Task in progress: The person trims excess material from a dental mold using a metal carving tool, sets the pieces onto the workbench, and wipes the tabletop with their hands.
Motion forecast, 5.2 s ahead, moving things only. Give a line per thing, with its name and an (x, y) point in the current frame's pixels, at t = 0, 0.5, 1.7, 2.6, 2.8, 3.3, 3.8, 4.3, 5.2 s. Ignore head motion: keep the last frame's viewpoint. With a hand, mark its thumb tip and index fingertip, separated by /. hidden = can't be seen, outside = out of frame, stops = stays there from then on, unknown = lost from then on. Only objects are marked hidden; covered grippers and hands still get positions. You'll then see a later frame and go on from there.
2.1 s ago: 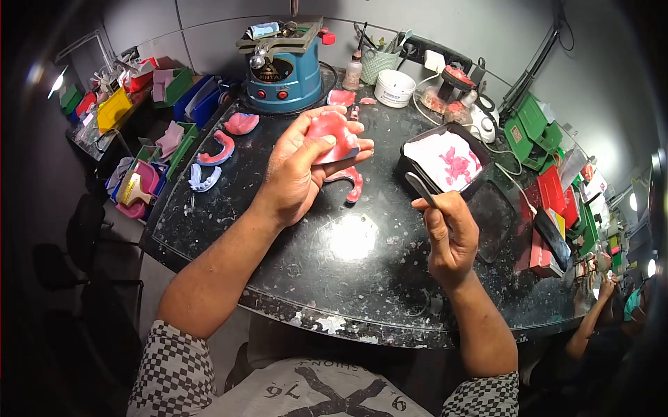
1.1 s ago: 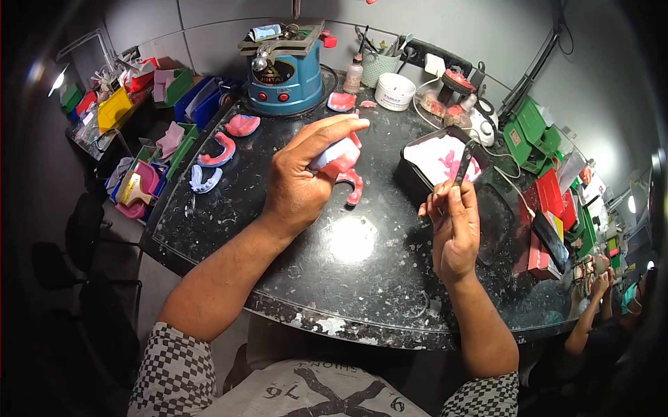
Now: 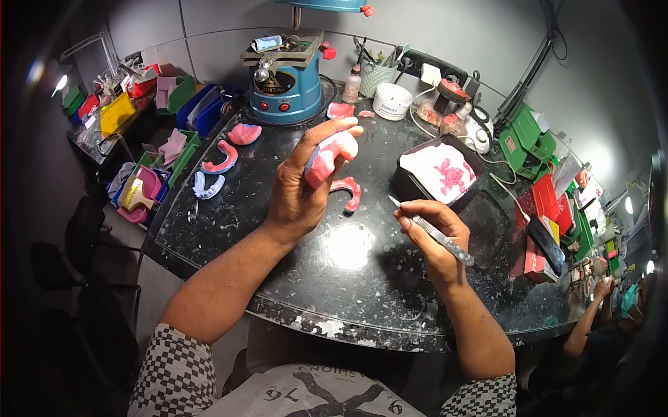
blue dental cast with pink wax plate: (330, 158) (326, 159) (339, 206) (370, 214) stops
metal carving knife: (431, 230) (435, 231) (427, 235) (419, 262) (420, 260) (421, 260) (421, 260) (424, 260) (428, 260)
left hand: (342, 154)/(351, 119) (345, 155)/(346, 122) (344, 160)/(351, 204) (391, 235)/(395, 207) (392, 232)/(394, 208) (390, 230)/(393, 213) (390, 230)/(393, 209) (387, 230)/(393, 209) (392, 226)/(396, 207)
right hand: (403, 221)/(403, 204) (403, 220)/(399, 204) (402, 226)/(406, 211) (396, 242)/(397, 231) (397, 239)/(397, 230) (400, 239)/(399, 231) (398, 237)/(401, 230) (400, 236)/(401, 230) (404, 235)/(404, 229)

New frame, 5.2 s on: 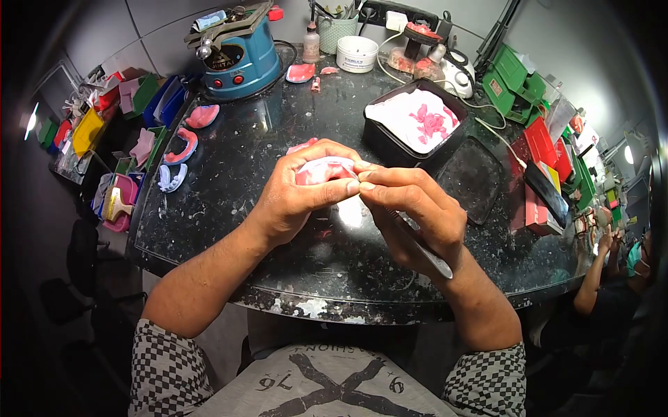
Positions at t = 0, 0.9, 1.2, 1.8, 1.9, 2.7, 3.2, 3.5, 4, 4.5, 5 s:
metal carving knife: (403, 222) (412, 210) (404, 219) (402, 218) (402, 218) (404, 220) (402, 223) (400, 225) (400, 228) stops
left hand: (353, 186)/(360, 163) (327, 141)/(360, 143) (341, 175)/(355, 157) (347, 175)/(352, 158) (349, 176)/(352, 158) (353, 176)/(355, 157) (349, 177)/(352, 156) (350, 176)/(351, 156) (353, 173)/(353, 150) stops
right hand: (371, 195)/(366, 188) (379, 184)/(382, 167) (372, 193)/(369, 181) (372, 196)/(364, 183) (373, 196)/(365, 182) (375, 200)/(369, 185) (372, 195)/(366, 191) (371, 206)/(367, 189) (369, 206)/(366, 187) (371, 197)/(371, 190) (370, 200)/(374, 190)

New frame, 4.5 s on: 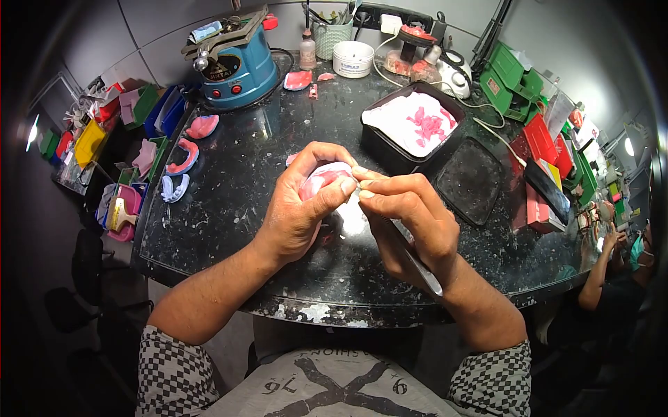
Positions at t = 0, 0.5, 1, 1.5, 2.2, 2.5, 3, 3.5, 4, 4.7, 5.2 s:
blue dental cast with pink wax plate: (325, 177) (325, 177) (325, 180) (321, 174) (322, 190) (319, 187) (315, 189) (316, 190) (327, 181) stops
metal carving knife: (399, 234) (399, 235) (415, 215) (403, 232) (406, 235) (396, 246) (389, 250) (398, 244) (395, 235) (390, 236) (394, 231)
left hand: (349, 181)/(347, 158) (350, 180)/(346, 155) (312, 153)/(336, 158) (297, 143)/(329, 158) (300, 149)/(326, 174) (297, 145)/(324, 172) (293, 146)/(320, 180) (289, 144)/(322, 175) (301, 155)/(333, 164) (325, 191)/(342, 164) (321, 186)/(343, 163)
right hand: (369, 203)/(368, 197) (368, 206)/(370, 196) (388, 186)/(389, 173) (370, 209)/(372, 198) (380, 202)/(375, 196) (360, 227)/(361, 217) (359, 222)/(355, 214) (368, 213)/(367, 208) (363, 205)/(363, 199) (355, 214)/(355, 201) (364, 213)/(357, 202)

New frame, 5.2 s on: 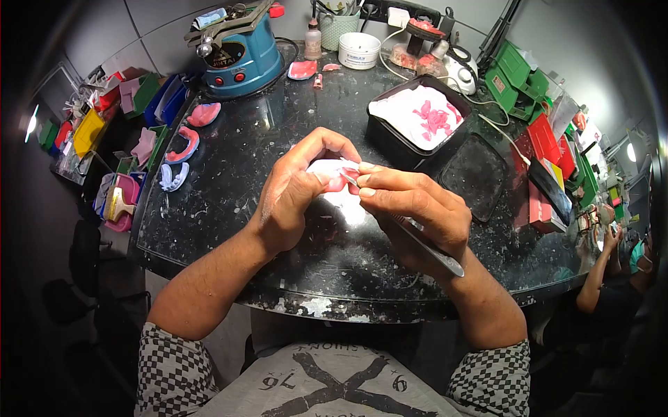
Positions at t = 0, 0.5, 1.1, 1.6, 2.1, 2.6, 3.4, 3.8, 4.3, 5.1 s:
blue dental cast with pink wax plate: (334, 174) (336, 174) (338, 173) (332, 176) (333, 168) (335, 170) (328, 183) (330, 171) (355, 153) (349, 158)
metal carving knife: (402, 224) (404, 218) (406, 216) (397, 228) (409, 216) (402, 215) (409, 210) (419, 197) (457, 195) (409, 204)
left hand: (329, 175)/(350, 154) (315, 164)/(353, 158) (308, 152)/(354, 157) (312, 138)/(349, 162) (304, 140)/(366, 148) (310, 150)/(368, 152) (314, 143)/(348, 166) (309, 135)/(360, 155) (361, 185)/(348, 117) (369, 190)/(356, 128)
right hand: (371, 205)/(365, 193) (378, 198)/(370, 186) (376, 196)/(373, 183) (373, 204)/(363, 184) (375, 190)/(378, 176) (371, 192)/(370, 180) (388, 188)/(383, 168) (390, 171)/(392, 153) (449, 168)/(418, 119) (379, 189)/(380, 170)

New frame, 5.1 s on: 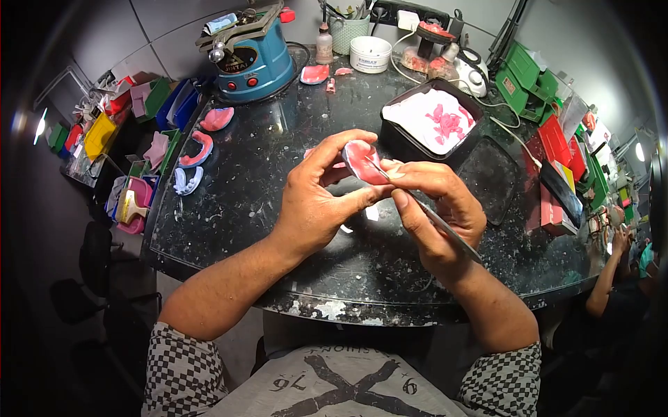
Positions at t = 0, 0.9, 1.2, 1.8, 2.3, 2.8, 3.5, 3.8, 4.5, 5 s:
metal carving knife: (424, 208) (422, 208) (421, 209) (420, 213) (417, 213) (417, 214) (419, 221) (421, 221) (424, 214) (425, 209)
left hand: (384, 194)/(371, 134) (373, 192)/(377, 144) (378, 190)/(381, 146) (370, 192)/(378, 146) (368, 190)/(380, 140) (371, 194)/(379, 136) (384, 199)/(375, 130) (386, 202)/(376, 129) (392, 200)/(373, 125) (389, 202)/(369, 121)
right hand: (395, 194)/(396, 175) (395, 196)/(395, 179) (395, 194)/(394, 180) (392, 196)/(392, 184) (389, 199)/(391, 182) (390, 198)/(392, 182) (389, 203)/(392, 187) stops

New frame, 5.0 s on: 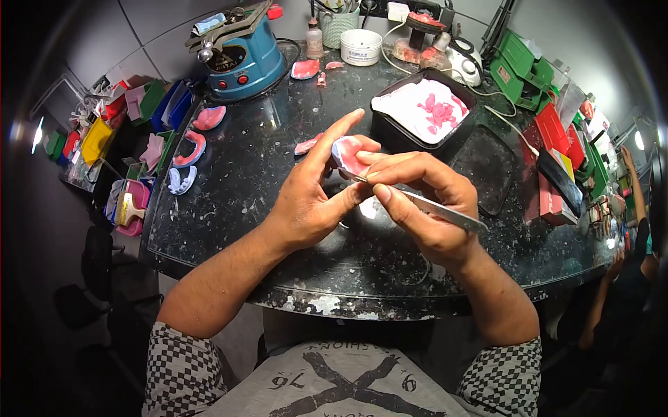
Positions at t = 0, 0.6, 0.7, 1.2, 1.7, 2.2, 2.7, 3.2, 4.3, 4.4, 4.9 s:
metal carving knife: (413, 199) (409, 208) (409, 208) (412, 196) (417, 202) (403, 215) (399, 211) (401, 214) stops
left hand: (377, 193)/(355, 112) (375, 191)/(350, 109) (376, 189)/(351, 109) (374, 186)/(349, 108) (374, 182)/(363, 121) (371, 191)/(340, 139) (359, 188)/(339, 139) (346, 186)/(339, 138) stops
right hand: (381, 190)/(376, 178) (379, 189)/(377, 174) (380, 188)/(378, 174) (381, 189)/(377, 176) (388, 191)/(386, 177) (374, 201)/(372, 184) stops

